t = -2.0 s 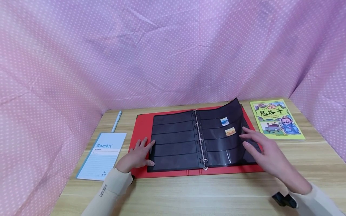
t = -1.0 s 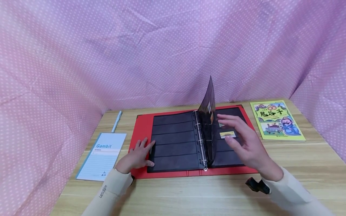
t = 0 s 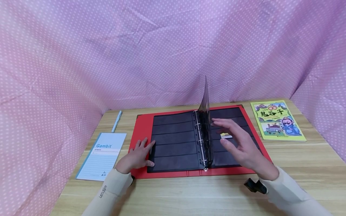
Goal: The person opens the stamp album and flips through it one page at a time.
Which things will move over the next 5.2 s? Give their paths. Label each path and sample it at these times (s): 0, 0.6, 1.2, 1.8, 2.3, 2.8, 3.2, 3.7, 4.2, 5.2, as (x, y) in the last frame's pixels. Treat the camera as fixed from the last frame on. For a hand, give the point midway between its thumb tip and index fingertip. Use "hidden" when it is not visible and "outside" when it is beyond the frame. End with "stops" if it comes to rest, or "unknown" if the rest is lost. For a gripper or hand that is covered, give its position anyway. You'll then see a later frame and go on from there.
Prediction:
black stamp album page with blue and orange stamps: (205, 121) (184, 122) (182, 134) (185, 135) (183, 135) (183, 136) (182, 137) (180, 138) (176, 140) (174, 142)
right hand: (217, 133) (202, 155) (200, 158) (203, 149) (200, 149) (198, 149) (194, 150) (193, 152) (199, 149) (248, 154)

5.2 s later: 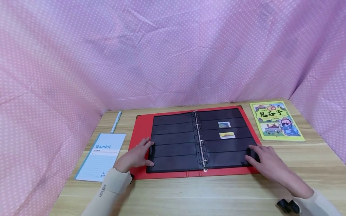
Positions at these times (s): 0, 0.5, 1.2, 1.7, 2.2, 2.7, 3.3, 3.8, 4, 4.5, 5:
black stamp album page with blue and yellow stamps: (228, 137) (227, 137) (220, 135) (218, 131) (216, 126) (211, 124) (204, 123) (186, 122) (179, 130) (183, 136) hidden
right hand: (248, 154) (246, 153) (236, 142) (236, 134) (232, 130) (226, 128) (213, 135) (199, 155) (196, 161) (196, 159) unknown

